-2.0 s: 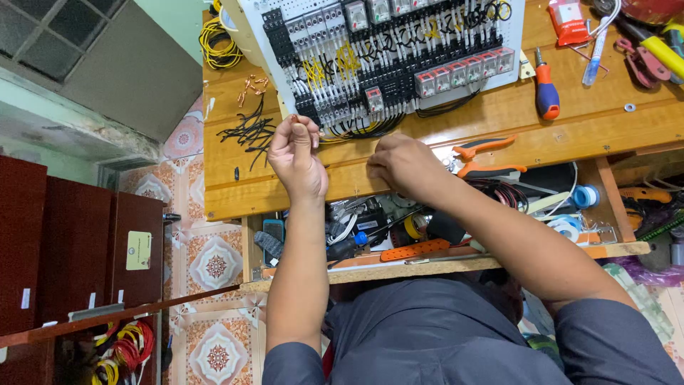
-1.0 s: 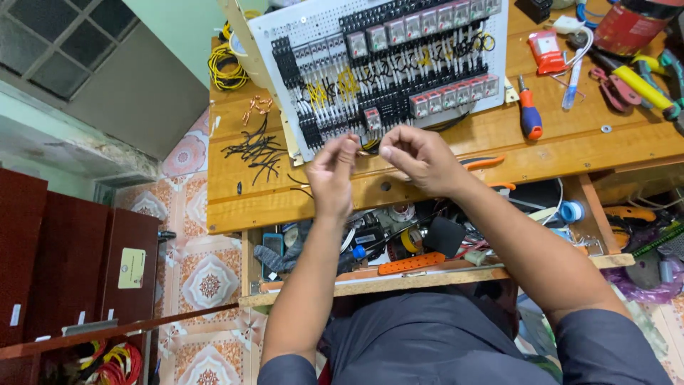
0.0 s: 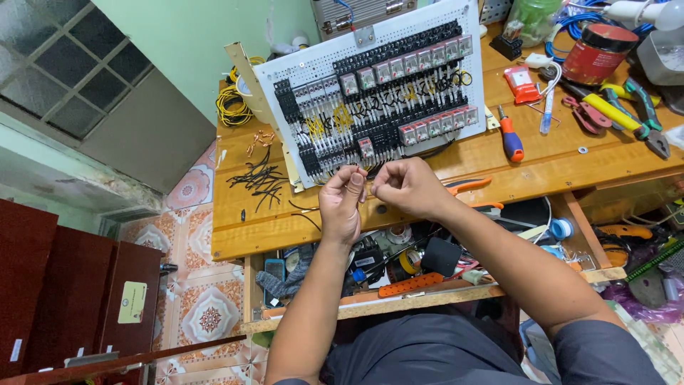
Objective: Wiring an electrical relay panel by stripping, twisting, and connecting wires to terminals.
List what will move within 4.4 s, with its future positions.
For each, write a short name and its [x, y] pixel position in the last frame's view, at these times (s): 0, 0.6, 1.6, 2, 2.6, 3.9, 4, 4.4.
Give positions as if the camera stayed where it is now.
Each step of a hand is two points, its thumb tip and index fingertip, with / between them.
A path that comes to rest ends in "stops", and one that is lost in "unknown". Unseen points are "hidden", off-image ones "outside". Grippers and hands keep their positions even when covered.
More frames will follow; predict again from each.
bunch of bare copper wire strands: [362, 172] [351, 172] [303, 168] [299, 165] [301, 162] [349, 175] [340, 174] [320, 171]
left hand: [360, 174]/[364, 174] [349, 171]/[354, 176] [295, 169]/[301, 169] [296, 168]/[301, 166] [302, 167]/[304, 162] [347, 173]/[352, 176] [336, 174]/[341, 174] [315, 173]/[321, 176]
right hand: [377, 192]/[375, 192] [387, 174]/[387, 159] [347, 216]/[348, 201] [359, 236]/[360, 220] [358, 227]/[361, 224] [349, 189]/[349, 177] [364, 171]/[361, 162] [381, 215]/[377, 197]

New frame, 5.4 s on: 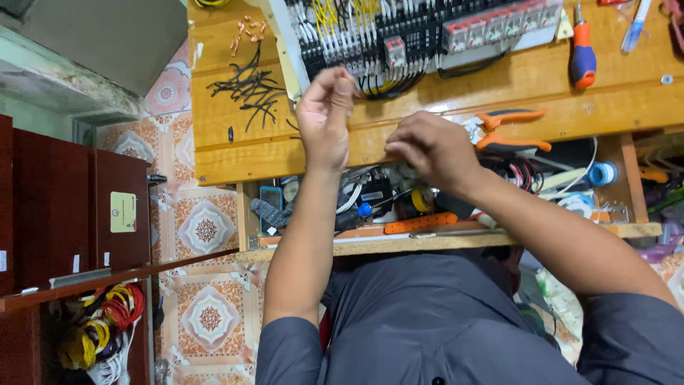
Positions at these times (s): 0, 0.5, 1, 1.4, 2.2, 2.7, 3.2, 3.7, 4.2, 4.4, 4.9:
bunch of bare copper wire strands: [345, 74] [373, 85] [386, 88] [384, 92] [349, 72] [353, 73] [371, 79] [404, 109] [419, 95] [421, 98] [431, 93]
left hand: [347, 82]/[353, 81] [373, 92]/[378, 93] [381, 100]/[385, 97] [380, 101]/[386, 99] [348, 84]/[357, 80] [354, 85]/[360, 79] [371, 88]/[377, 90] [410, 114]/[416, 118] [418, 99]/[415, 101] [413, 106]/[418, 105] [429, 98]/[425, 99]
right hand: [388, 148]/[391, 143] [382, 99]/[381, 97] [392, 92]/[392, 88] [381, 94]/[387, 92] [396, 210]/[402, 202] [386, 216]/[379, 212] [391, 123]/[389, 101] [406, 112]/[412, 108] [423, 94]/[431, 107] [423, 114]/[423, 91] [434, 92]/[439, 114]

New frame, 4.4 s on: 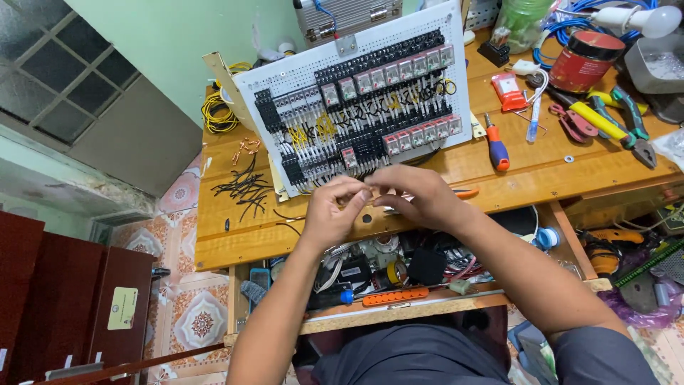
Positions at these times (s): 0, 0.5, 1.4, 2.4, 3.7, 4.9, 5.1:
bunch of bare copper wire strands: [371, 188] [378, 185] [362, 174] [371, 179] [379, 181] [370, 182] [377, 189]
left hand: [367, 195]/[371, 194] [376, 188]/[374, 189] [360, 171]/[363, 165] [371, 181]/[377, 176] [377, 179]/[379, 175] [360, 180]/[362, 180] [370, 190]/[371, 191]
right hand: [373, 200]/[369, 184] [381, 184]/[387, 199] [368, 186]/[362, 184] [358, 207]/[367, 172] [381, 182]/[380, 180] [380, 188]/[381, 185] [384, 186]/[386, 180]

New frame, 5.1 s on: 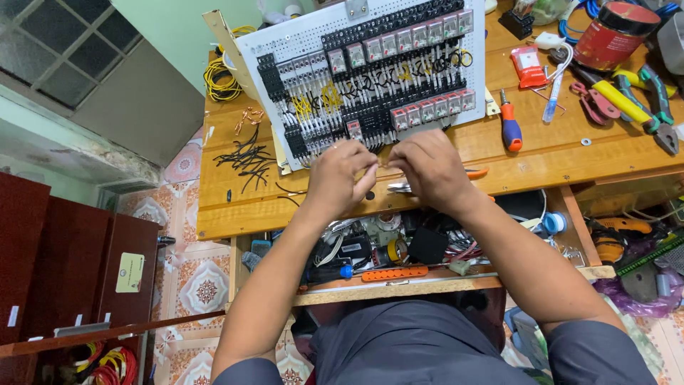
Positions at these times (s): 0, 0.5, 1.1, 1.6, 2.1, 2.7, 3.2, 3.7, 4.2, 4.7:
bunch of bare copper wire strands: [382, 165] [374, 154] [383, 156] [380, 174] [379, 174] [375, 176] [375, 183] [374, 178] [375, 184] [374, 175]
left hand: [374, 165]/[376, 166] [364, 147]/[367, 149] [374, 161]/[378, 159] [377, 172]/[380, 171] [376, 178]/[375, 173] [375, 177]/[376, 176] [368, 180]/[375, 183] [372, 179]/[369, 175] [370, 189]/[369, 180] [376, 183]/[379, 175]
right hand: [389, 161]/[392, 155] [382, 167]/[385, 165] [380, 176]/[379, 140] [383, 171]/[382, 169] [383, 172]/[385, 175] [381, 174]/[381, 173] [378, 180]/[379, 177] [376, 179]/[378, 180] [376, 185]/[377, 182] [377, 172]/[371, 173]

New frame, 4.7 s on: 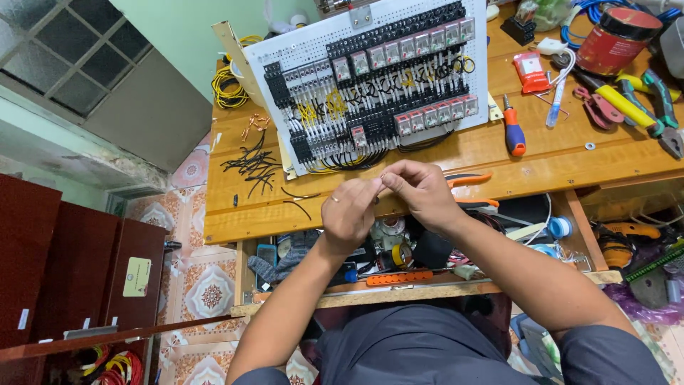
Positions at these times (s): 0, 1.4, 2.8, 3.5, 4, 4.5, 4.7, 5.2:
bunch of bare copper wire strands: [379, 181] [379, 208] [372, 189] [372, 186] [376, 186] [382, 188] [388, 204] [373, 175]
left hand: [382, 188]/[384, 181] [382, 208]/[376, 204] [371, 183]/[368, 185] [370, 180]/[373, 198] [371, 190]/[371, 187] [377, 192]/[386, 191] [385, 205]/[393, 202] [364, 178]/[366, 177]
right hand: [382, 178]/[376, 179] [378, 218]/[376, 213] [377, 194]/[374, 186] [378, 184]/[379, 181] [382, 180]/[382, 180] [388, 185]/[384, 182] [386, 199]/[382, 182] [379, 184]/[381, 174]

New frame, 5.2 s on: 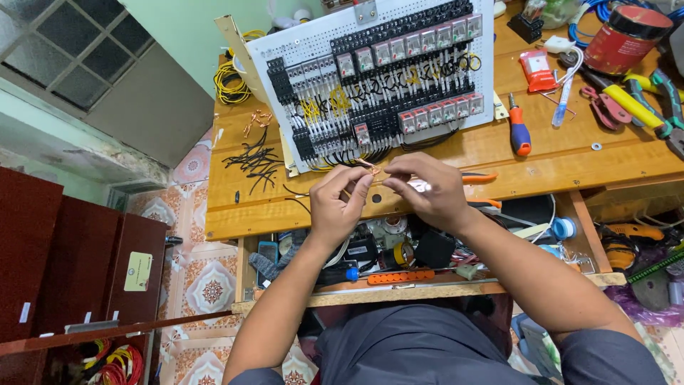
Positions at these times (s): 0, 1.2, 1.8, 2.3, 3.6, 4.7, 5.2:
bunch of bare copper wire strands: [376, 171] [382, 189] [380, 184] [379, 189] [376, 190] [280, 149] [258, 115]
left hand: [367, 175]/[369, 173] [378, 188]/[382, 194] [377, 185]/[379, 184] [377, 187]/[381, 191] [379, 197]/[378, 188] [275, 155]/[279, 152] [255, 118]/[258, 104]
right hand: [382, 181]/[385, 170] [387, 190]/[385, 184] [383, 181]/[383, 181] [390, 189]/[384, 187] [380, 191]/[378, 191] [387, 189]/[383, 158] [381, 196]/[379, 185]

